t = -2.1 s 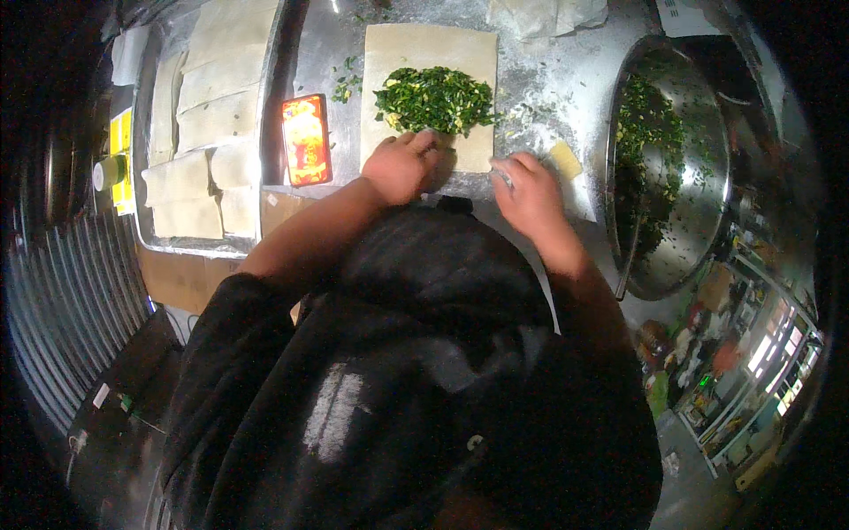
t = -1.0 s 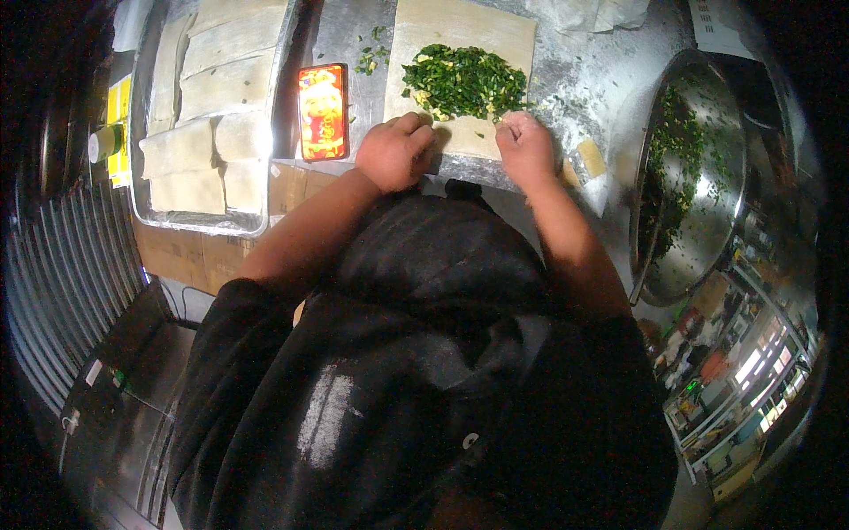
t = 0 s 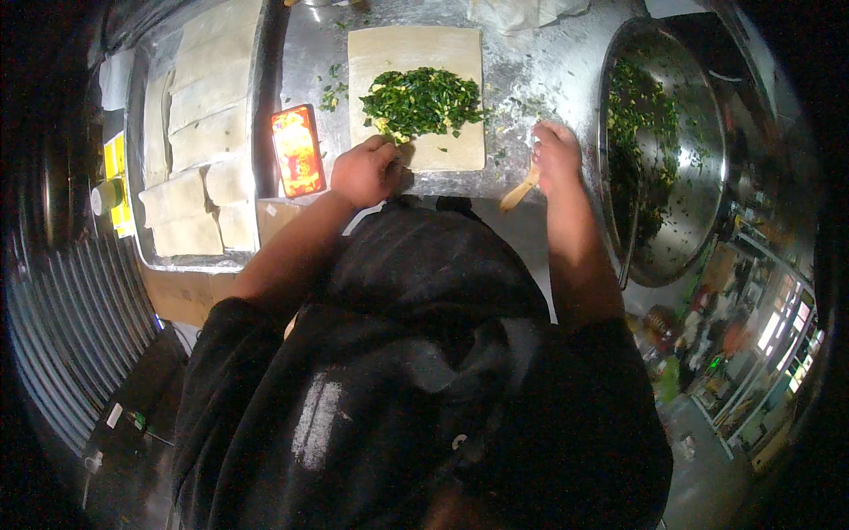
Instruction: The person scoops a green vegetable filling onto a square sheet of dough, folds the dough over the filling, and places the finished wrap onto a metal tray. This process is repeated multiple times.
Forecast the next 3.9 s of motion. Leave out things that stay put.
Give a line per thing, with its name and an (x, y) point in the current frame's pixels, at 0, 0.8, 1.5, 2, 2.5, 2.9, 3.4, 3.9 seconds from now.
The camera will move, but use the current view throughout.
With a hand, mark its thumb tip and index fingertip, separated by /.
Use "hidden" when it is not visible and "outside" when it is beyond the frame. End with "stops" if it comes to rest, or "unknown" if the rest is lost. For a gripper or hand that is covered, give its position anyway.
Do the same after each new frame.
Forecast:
long-handled metal ladle: (634, 223) (635, 215) (636, 166) (649, 183) (478, 122) (505, 132) (517, 143) (650, 177)
right hand: (533, 127)/(534, 124) (642, 218)/(651, 208) (630, 180)/(629, 170) (638, 219)/(644, 198) (505, 176)/(505, 147) (525, 183)/(522, 158) (553, 208)/(542, 176) (625, 245)/(643, 222)

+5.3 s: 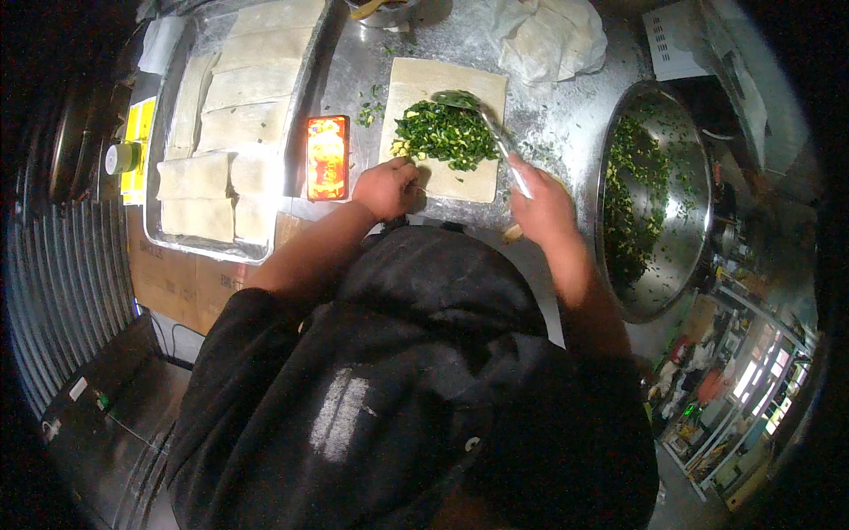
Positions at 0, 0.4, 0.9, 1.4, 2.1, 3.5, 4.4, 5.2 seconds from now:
long-handled metal ladle: (494, 132) (512, 152) (535, 188) (627, 241) (627, 231) stops
left hand: (417, 194)/(413, 178) (419, 194)/(415, 177) (418, 191)/(415, 177) (413, 188)/(411, 181) (417, 196)/(419, 175) (418, 123)/(419, 114) (436, 152)/(436, 107) (431, 152)/(429, 94)
right hand: (517, 191)/(512, 159) (527, 214)/(530, 187) (545, 261)/(550, 228) (626, 262)/(635, 246) (496, 167)/(496, 149) (487, 139)/(493, 136) (449, 155)/(446, 96) (455, 152)/(459, 104)

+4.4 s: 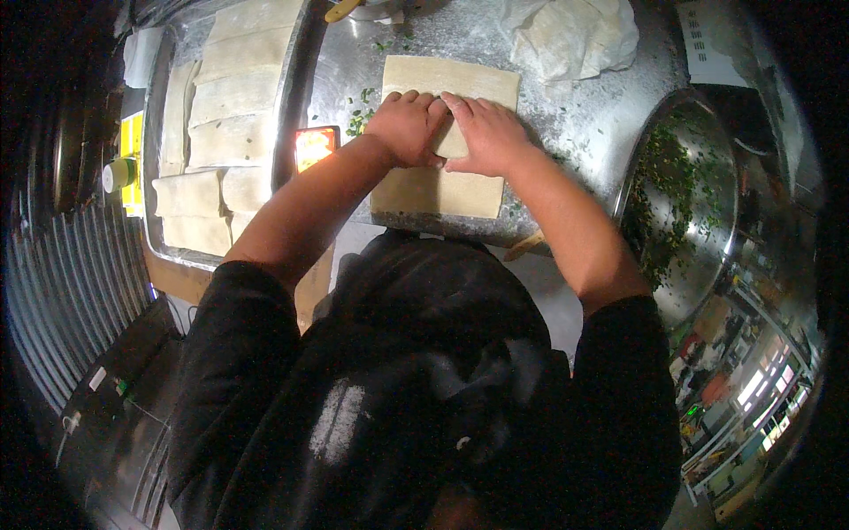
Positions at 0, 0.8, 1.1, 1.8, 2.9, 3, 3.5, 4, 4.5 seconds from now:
left hand: (438, 159)/(438, 108) (431, 161)/(427, 97) (451, 177)/(451, 126) (426, 88)/(420, 61) (433, 195)/(447, 157) (434, 187)/(447, 149) (449, 162)/(444, 107) (415, 118)/(413, 97) (408, 132)/(397, 115)
right hand: (452, 163)/(448, 96) (458, 162)/(463, 107) (451, 175)/(465, 126) (489, 86)/(490, 64) (457, 194)/(456, 148) (458, 187)/(457, 142) (460, 141)/(476, 99) (486, 139)/(501, 112) (497, 145)/(511, 137)

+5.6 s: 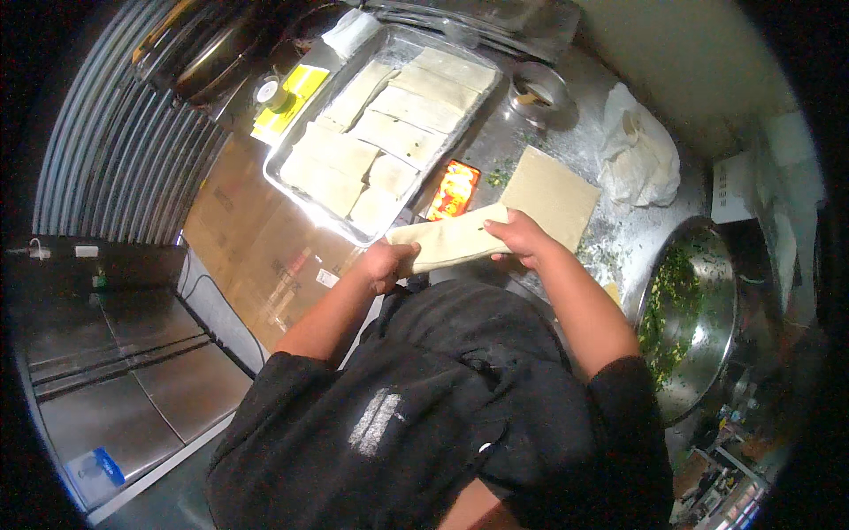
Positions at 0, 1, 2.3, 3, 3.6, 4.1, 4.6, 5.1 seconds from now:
square dough sheet: (450, 238) (395, 168) (396, 178) stops
square dough sheet: (548, 199) (548, 199) (555, 210) (557, 197) (552, 189) (591, 151) (596, 157) (565, 170)
left hand: (419, 242)/(424, 239) (389, 207)/(383, 203) (503, 233)/(493, 224) (507, 216)/(506, 210) (534, 257)/(527, 253) (538, 246)/(529, 252) (546, 228)/(545, 236) (540, 173)/(559, 199)
right hand: (483, 223)/(480, 222) (524, 271)/(536, 262) (549, 262)/(555, 257) (541, 252)/(552, 234) (553, 216)/(556, 213) (611, 152)/(607, 137) (640, 147)/(627, 127) (593, 198)/(578, 179)

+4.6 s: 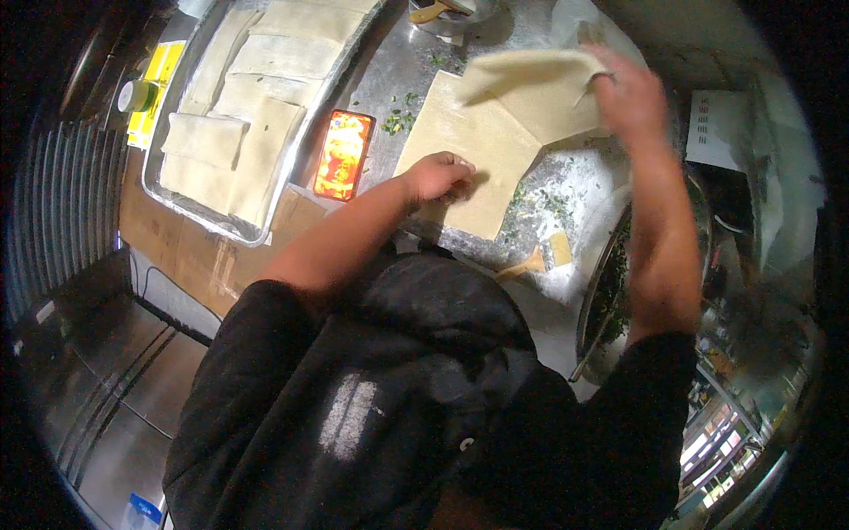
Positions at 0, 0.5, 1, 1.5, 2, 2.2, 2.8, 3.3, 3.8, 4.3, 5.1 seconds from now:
long-handled metal ladle: (606, 325) (606, 325) (606, 325) (606, 325) (606, 325) (606, 325) (604, 324) (648, 252) (650, 293) (616, 312) (621, 313)
square dough sheet: (537, 86) (486, 113) (473, 146) (525, 118) (470, 151) stops
left hand: (473, 172)/(473, 180) (456, 109)/(487, 138) (451, 165)/(447, 164) (504, 99)/(496, 95) (411, 179)/(400, 160) (408, 188)/(396, 171) (397, 192)/(389, 186) (420, 215)/(416, 202) (428, 213)/(421, 195) (424, 203)/(416, 190) (453, 216)/(448, 195)
right hand: (605, 77)/(586, 47) (530, 151)/(507, 125) (461, 224)/(472, 201) (587, 160)/(593, 150) (493, 227)/(497, 220) (486, 233)/(494, 227) (588, 331)/(604, 325) (629, 257)/(641, 249) (624, 304)/(636, 289) (606, 321)/(601, 304) (614, 327)/(612, 312)

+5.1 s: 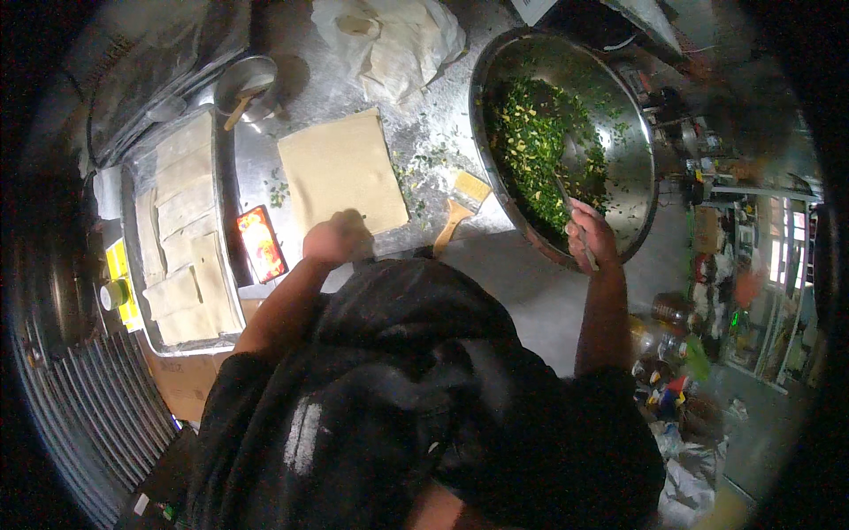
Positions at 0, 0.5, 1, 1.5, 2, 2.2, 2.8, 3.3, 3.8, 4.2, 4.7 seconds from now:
long-handled metal ladle: (562, 192) (547, 195) (554, 185) (451, 171) (385, 199) (385, 198) (375, 186) (384, 176) (402, 179) (385, 165) (390, 198)
scoop of chopped green filling: hidden hidden (528, 135) (413, 124) (345, 167) (346, 169) (332, 166) (337, 174) (344, 179) (342, 180) (336, 181)
left hand: (365, 229)/(354, 218) (370, 244)/(366, 234) (328, 224)/(314, 223) (310, 206)/(298, 200) (305, 198)/(296, 188) (304, 204)/(295, 192) (351, 186)/(300, 159) (349, 192)/(313, 161) (343, 202)/(306, 171) (335, 203)/(300, 179) (337, 205)/(301, 175)
right hand: (575, 210)/(568, 200) (565, 219)/(558, 208) (574, 213)/(565, 198) (501, 210)/(486, 195) (416, 218)/(407, 208) (414, 220)/(408, 208) (403, 215)/(400, 193) (421, 213)/(407, 186) (434, 224)/(425, 198) (419, 216)/(413, 187) (419, 218)/(410, 204)

